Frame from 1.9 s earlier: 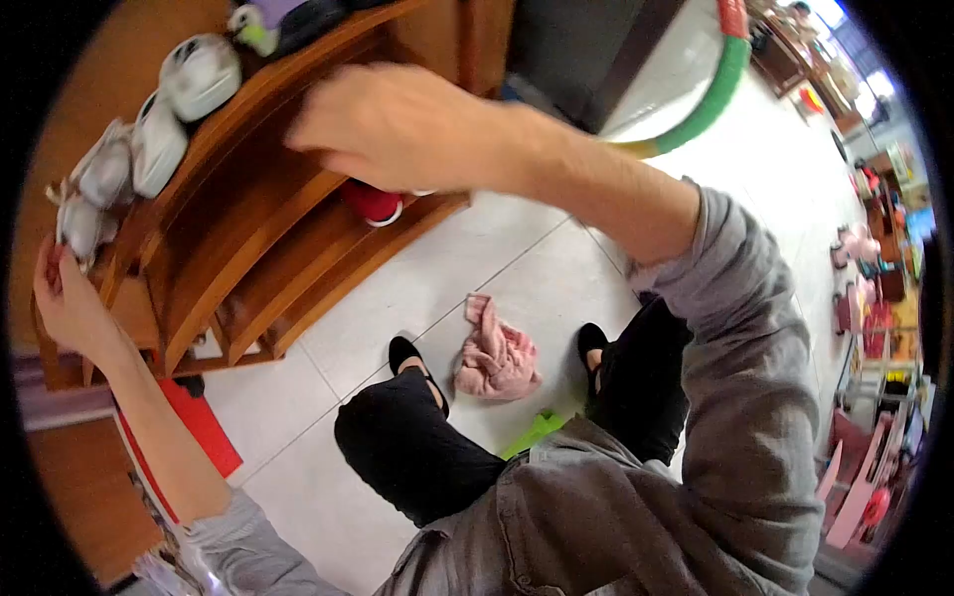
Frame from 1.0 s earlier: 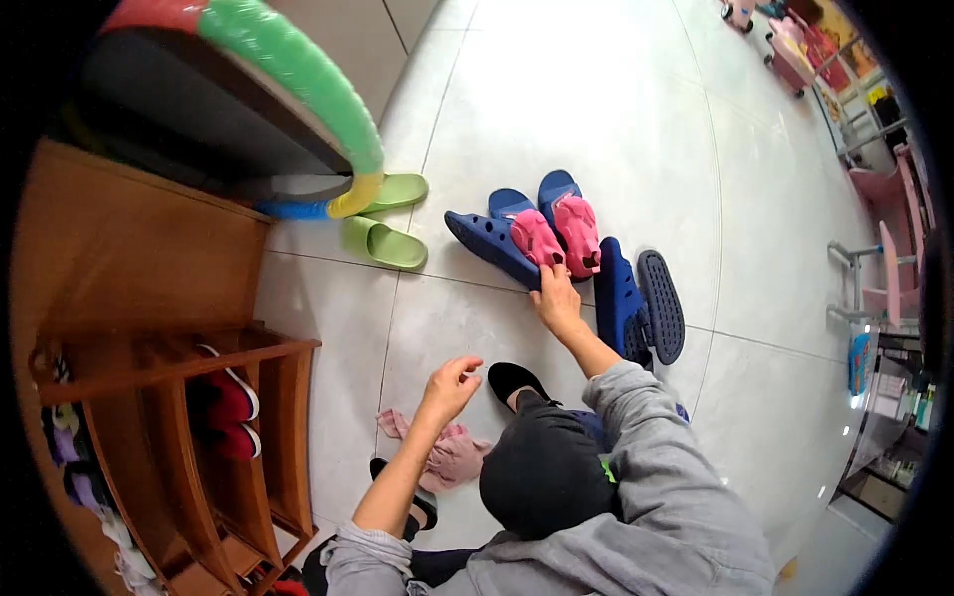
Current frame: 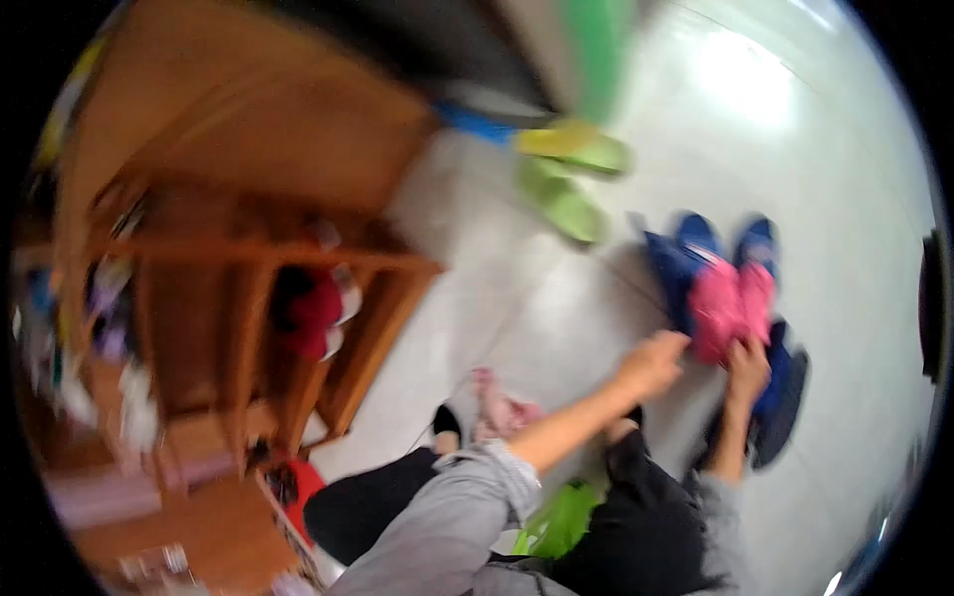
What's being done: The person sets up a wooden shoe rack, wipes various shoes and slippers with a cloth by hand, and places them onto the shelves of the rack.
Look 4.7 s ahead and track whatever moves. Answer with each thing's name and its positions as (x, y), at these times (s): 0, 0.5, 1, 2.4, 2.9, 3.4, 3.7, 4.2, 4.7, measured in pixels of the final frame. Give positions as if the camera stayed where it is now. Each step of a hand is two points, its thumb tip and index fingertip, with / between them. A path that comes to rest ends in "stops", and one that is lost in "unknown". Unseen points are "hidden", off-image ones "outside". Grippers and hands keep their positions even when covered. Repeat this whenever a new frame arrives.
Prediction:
pair of pink shoes: (730, 308) (513, 379) (238, 351) (241, 273) stops
dark navy slotted slipper: (752, 457) (752, 457) (752, 457) (752, 457) (752, 457) (752, 457) (752, 457) (747, 440) (710, 368)
blue slipper with textured footbed: (668, 276) (668, 276) (668, 276) (668, 276) (665, 277) (587, 336) (537, 335) (556, 340) (556, 340)
blue slipper with white logo: (775, 372) (775, 372) (775, 372) (775, 372) (764, 383) (716, 340) (611, 307) (614, 318) (614, 318)
left hand: (680, 368)/(689, 337) (506, 419)/(450, 368) (233, 387)/(208, 371) (602, 390)/(608, 356) (697, 351)/(697, 332) (586, 381)/(586, 369) (547, 374)/(543, 361) (539, 391)/(534, 373) (519, 344)/(502, 321)
right hand: (738, 345)/(743, 341) (560, 430)/(565, 420) (237, 380)/(240, 369) (717, 368)/(733, 345) (732, 422)/(747, 421) (700, 403)/(716, 381) (625, 374)/(622, 345) (705, 474)/(728, 456) (686, 393)/(696, 408)

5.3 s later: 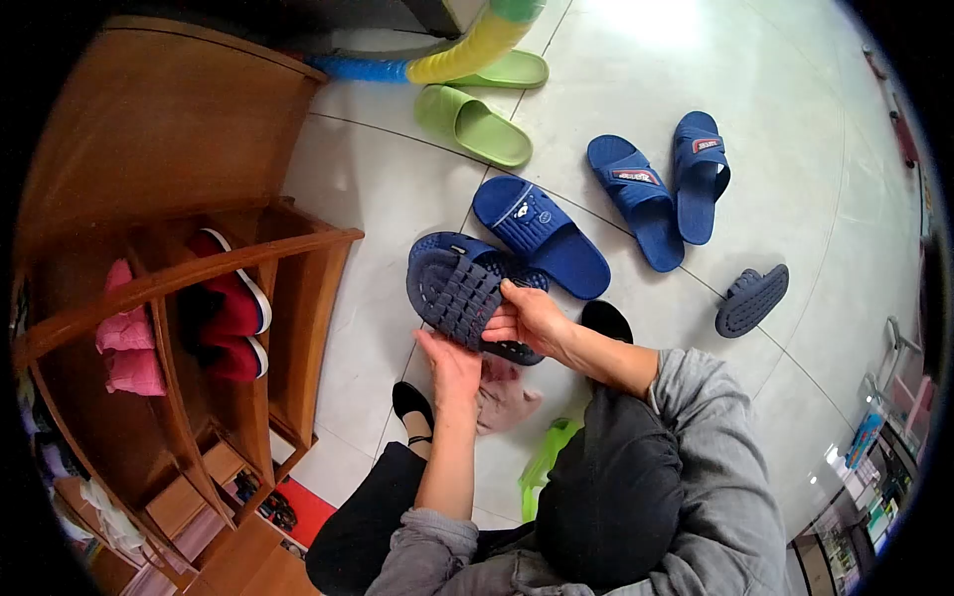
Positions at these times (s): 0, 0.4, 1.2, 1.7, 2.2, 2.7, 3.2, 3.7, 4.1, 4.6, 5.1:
dark navy slotted slipper: (470, 304) (486, 326) (457, 361) (282, 514) outside (191, 533) (199, 543) (274, 564) (224, 538) (218, 524) (171, 452)
dark navy slotted slipper: (751, 301) (751, 301) (755, 262) (403, 469) (336, 481) (315, 450) (301, 531) (366, 553) (255, 498) (197, 482) (163, 405)
left hand: (418, 324)/(453, 300) (447, 324)/(449, 309) (446, 352)/(435, 331) (282, 500)/(284, 461) outside/(223, 542) (260, 560)/(252, 492) (231, 550)/(230, 521) outside/(343, 539) (327, 562)/(304, 524) (234, 535)/(226, 509) (170, 463)/(165, 456)
right hand: (503, 283)/(486, 306) (575, 262)/(577, 258) (781, 317)/(796, 281) outside (375, 559)/(362, 530) (330, 519)/(333, 499) outside outside/(290, 575) (314, 571)/(296, 527) (232, 529)/(214, 494) (150, 423)/(134, 385)

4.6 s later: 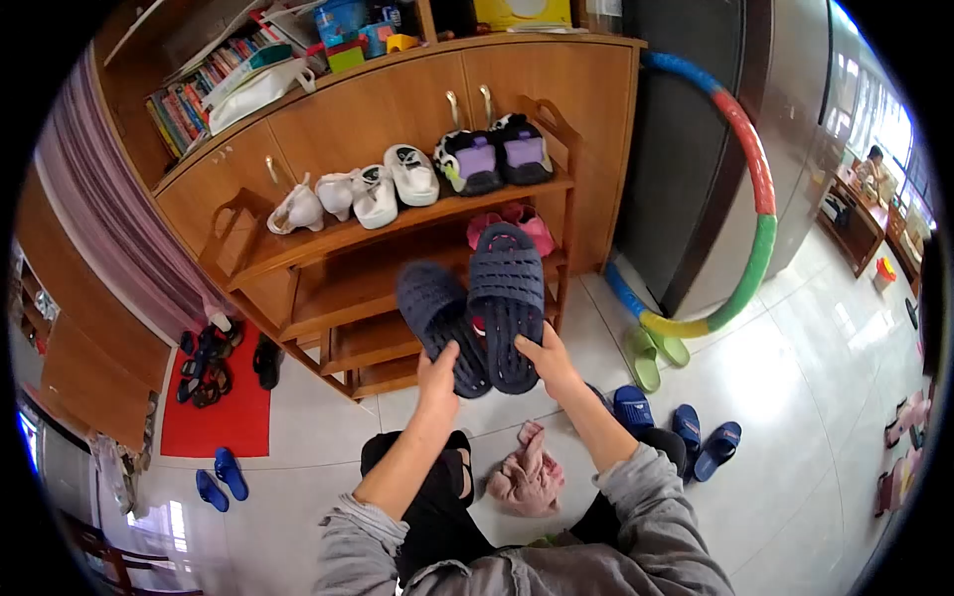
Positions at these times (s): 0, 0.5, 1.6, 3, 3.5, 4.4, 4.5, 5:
dark navy slotted slipper: (441, 325) (409, 270) (408, 255) (403, 273) stops
dark navy slotted slipper: (507, 305) (457, 262) (452, 242) (451, 261) stops
blue slipper with red label: (686, 429) (686, 429) (686, 429) (686, 429) (682, 442) (582, 429) (597, 430) (558, 450)
blue slipper with red label: (717, 450) (717, 450) (717, 450) (717, 450) (723, 438) (603, 414) (586, 388) (515, 429)
left hand: (455, 340)/(445, 330) (408, 270)/(388, 262) (428, 279)/(415, 268) (553, 483)/(552, 478) (582, 432)/(584, 418) (563, 436)/(561, 422) (530, 434)/(526, 429) (512, 437)/(515, 437)
right hand: (516, 336)/(518, 320) (454, 253)/(468, 235) (435, 277)/(447, 260) (667, 422)/(664, 425) (702, 449)/(712, 443) (600, 423)/(594, 418) (605, 421)/(597, 416) (558, 441)/(551, 438)

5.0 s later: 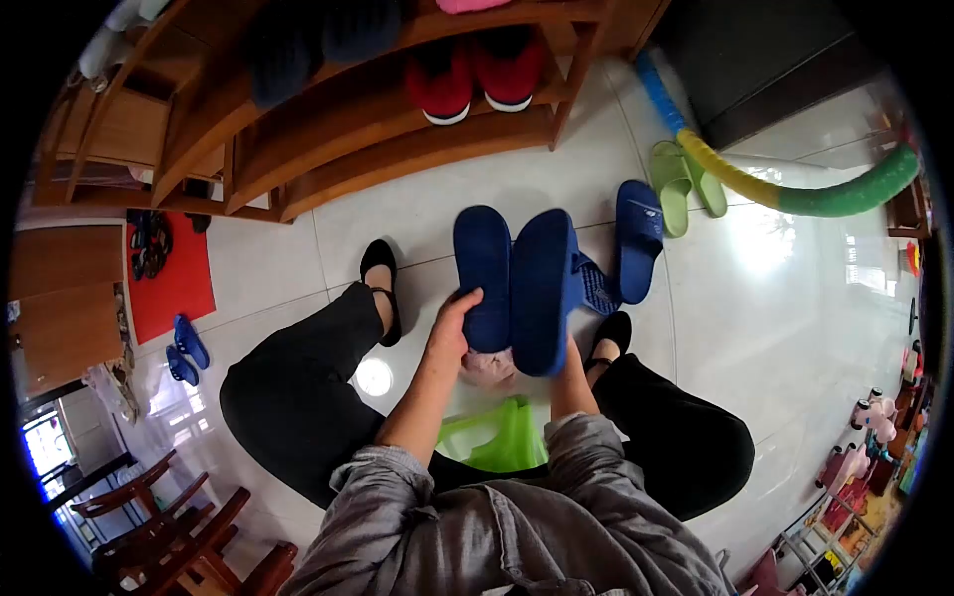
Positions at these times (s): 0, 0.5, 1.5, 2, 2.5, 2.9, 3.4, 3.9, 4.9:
blue slipper with red label: (544, 291) (526, 286) (526, 286) (526, 286) (526, 286) (526, 286) (526, 286) (508, 274) (402, 317)
blue slipper with red label: (483, 277) (410, 273) (465, 336) (493, 347) (450, 334) (447, 286) (395, 277) (398, 288) (398, 288)
pink cloth: (487, 365) (487, 336) (534, 340) (549, 312) (492, 330) (457, 346) (425, 327) (561, 318) (396, 340)
left hand: (479, 286)/(485, 281) (396, 284)/(423, 291) (444, 376)/(464, 351) (501, 455)/(470, 396) (452, 351)/(445, 302) (427, 320)/(425, 292) (403, 305)/(388, 286) (520, 289)/(524, 299) (322, 369)/(388, 323)
right hand: (545, 290)/(536, 283) (471, 346)/(468, 318) (576, 323)/(524, 335) (556, 332)/(535, 304) (507, 343)/(508, 318) (475, 361)/(494, 328) (433, 338)/(430, 332) (580, 312)/(587, 302) (372, 480)/(415, 389)

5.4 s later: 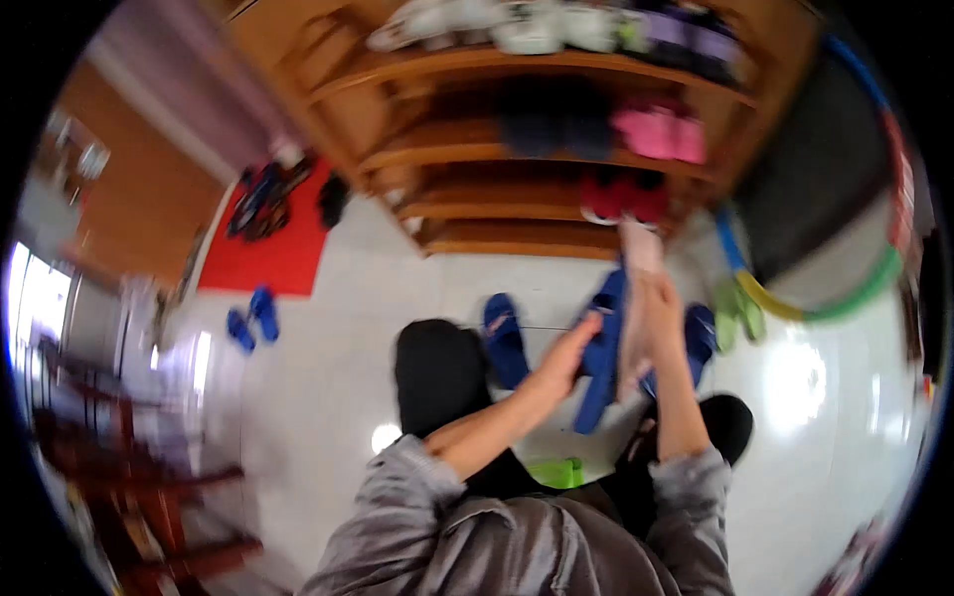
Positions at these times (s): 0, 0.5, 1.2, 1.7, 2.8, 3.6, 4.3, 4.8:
blue slipper with red label: (602, 350) (610, 349) (557, 335) (551, 346) (541, 335) (476, 156) (468, 118) hidden
blue slipper with red label: (504, 340) (504, 340) (504, 340) (504, 340) (503, 319) (415, 152) (415, 123) (435, 140)
pink cloth: (639, 298) (672, 291) (591, 321) (570, 387) (585, 375) (564, 384) stops
left hand: (592, 315)/(605, 321) (602, 312)/(621, 315) (555, 302)/(581, 312) (552, 316)/(557, 332) (523, 333)/(516, 333) (443, 146)/(434, 156) (495, 160)/(490, 132) (532, 182)/(526, 161)
right hand: (643, 277)/(642, 271) (646, 276)/(645, 265) (572, 335)/(590, 306) (572, 363)/(573, 365) (569, 364)/(587, 341) (500, 190)/(527, 146) (552, 233)/(549, 219) (648, 348)/(648, 336)

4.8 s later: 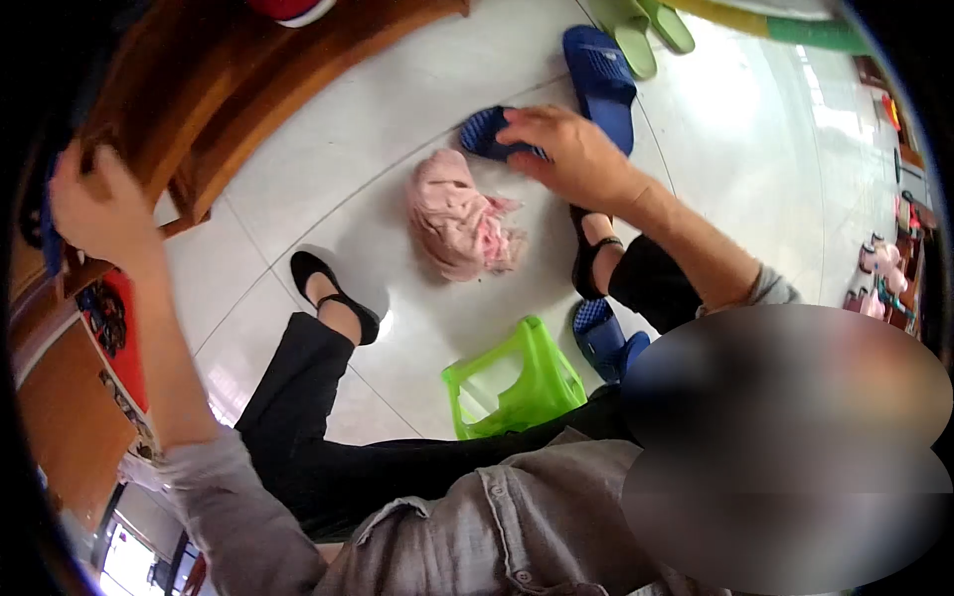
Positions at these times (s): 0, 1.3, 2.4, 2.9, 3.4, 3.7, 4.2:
blue slipper with red label: (45, 223) hidden (43, 203) stops
blue slipper with white logo: (638, 352) (693, 342) (682, 290) (682, 290) (682, 290) hidden hidden
pair of black slippers: hidden (641, 431) hidden hidden (782, 344) (873, 408) (380, 389)
left hand: (106, 140)/(78, 137) (516, 297)/(514, 277) (514, 339)/(510, 318) (509, 341)/(503, 318) (556, 337)/(545, 310) outside (431, 389)/(381, 344)
right hand: (520, 160)/(508, 137) (684, 377)/(691, 366) (594, 436)/(601, 426) (628, 421)/(632, 415) (790, 342)/(795, 329) (875, 418)/(891, 353) (427, 362)/(425, 351)

